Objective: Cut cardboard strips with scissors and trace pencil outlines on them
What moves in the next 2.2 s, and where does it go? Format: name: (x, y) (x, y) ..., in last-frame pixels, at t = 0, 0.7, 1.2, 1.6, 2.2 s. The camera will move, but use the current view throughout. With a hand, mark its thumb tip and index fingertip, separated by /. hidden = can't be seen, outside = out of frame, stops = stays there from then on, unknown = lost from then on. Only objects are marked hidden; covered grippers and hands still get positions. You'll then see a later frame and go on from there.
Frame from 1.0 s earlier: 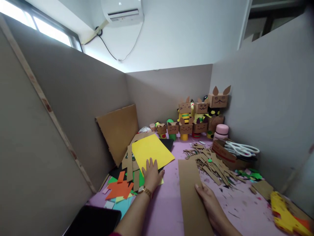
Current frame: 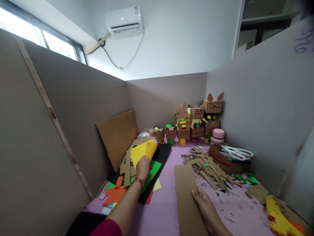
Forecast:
brown cardboard strip: (188, 199) (187, 200) (187, 196) (187, 192) (186, 192)
large yellow sheet: (143, 153) (141, 159) (135, 170) stops
black sheet: (161, 157) (161, 157) (161, 157) (166, 143) (160, 146)
left hand: (151, 162)/(148, 159) (138, 178)/(137, 175) (169, 166)/(168, 160) (167, 162)/(165, 157) (168, 163)/(165, 159)

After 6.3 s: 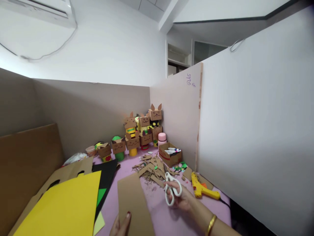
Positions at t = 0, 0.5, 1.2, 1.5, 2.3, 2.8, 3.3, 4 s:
brown cardboard strip: hidden (135, 216) (136, 197) (141, 210) (140, 218) (142, 213) (144, 219) (135, 219)
white-handled scissors: (170, 184) (149, 199) (152, 180) (155, 193) (154, 198) (154, 194) (166, 177) (166, 177)
right hand: (165, 179)/(162, 182) (143, 218)/(141, 202) (144, 195)/(143, 176) (148, 207)/(145, 190) (148, 210)/(144, 199) (148, 207)/(145, 197) (161, 179)/(158, 184) (160, 186)/(158, 176)

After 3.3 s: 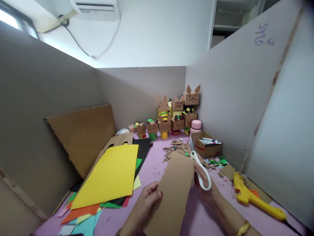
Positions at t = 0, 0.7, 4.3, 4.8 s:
brown cardboard strip: (173, 194) (164, 190) (143, 180) (143, 180)
right hand: (193, 165)/(188, 168) (191, 171)/(189, 161) unknown

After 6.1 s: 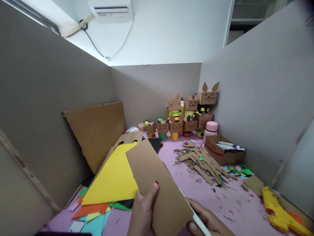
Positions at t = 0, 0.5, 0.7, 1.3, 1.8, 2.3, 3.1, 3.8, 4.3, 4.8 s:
brown cardboard strip: (157, 184) (159, 184) (160, 184) (159, 184) (163, 186) (163, 187) (162, 188) (157, 186) stops
white-handled scissors: (192, 213) (189, 203) (190, 203) (190, 204) (191, 202) (192, 202) (187, 203) stops
left hand: (160, 181)/(156, 179) (162, 183)/(157, 176) (162, 182)/(158, 176) (162, 182)/(159, 175) (165, 185)/(159, 177) (166, 184)/(159, 177) (163, 188)/(157, 178) (159, 186)/(156, 180) stops
right hand: (190, 232)/(173, 200) (198, 231)/(177, 193) (196, 229)/(176, 195) (196, 231)/(173, 199) (193, 228)/(178, 191) (191, 219)/(175, 193) (186, 220)/(174, 193) (190, 232)/(169, 196) (190, 224)/(173, 195) (191, 225)/(173, 195)

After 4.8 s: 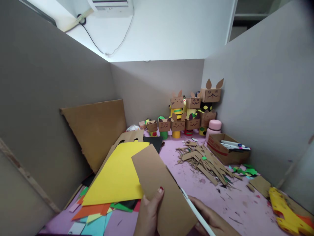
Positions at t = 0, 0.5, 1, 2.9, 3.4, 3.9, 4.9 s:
brown cardboard strip: (161, 187) (161, 188) (162, 188) hidden hidden (200, 216) (180, 192)
white-handled scissors: (190, 205) (191, 205) (193, 207) (198, 202) (198, 202) (217, 172) (219, 170)
right hand: (199, 229)/(178, 196) (197, 229)/(178, 198) (199, 228)/(177, 198) (194, 215)/(181, 188) (194, 212)/(182, 189) (213, 180)/(206, 166) (212, 180)/(209, 166)

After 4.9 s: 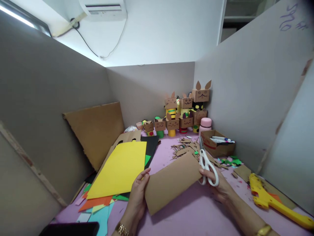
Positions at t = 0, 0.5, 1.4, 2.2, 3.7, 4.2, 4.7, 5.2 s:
brown cardboard strip: (173, 182) (167, 173) (164, 170) (179, 189) (182, 187) (184, 185) (180, 186) (179, 189)
white-handled scissors: (206, 161) (200, 166) (199, 173) (193, 181) (197, 176) (199, 177) (196, 178) (195, 179)
left hand: (151, 173)/(150, 169) (136, 156)/(148, 155) (127, 167)/(141, 155) (159, 165)/(174, 167) (171, 180)/(169, 191) (164, 180)/(162, 191) (165, 183)/(167, 184) (167, 184)/(168, 183)
right hand: (199, 169)/(198, 158) (193, 176)/(194, 162) (188, 181)/(193, 169) (188, 192)/(183, 175) (191, 184)/(188, 171) (191, 183)/(189, 170) (188, 185)/(188, 172) (188, 188)/(185, 175)

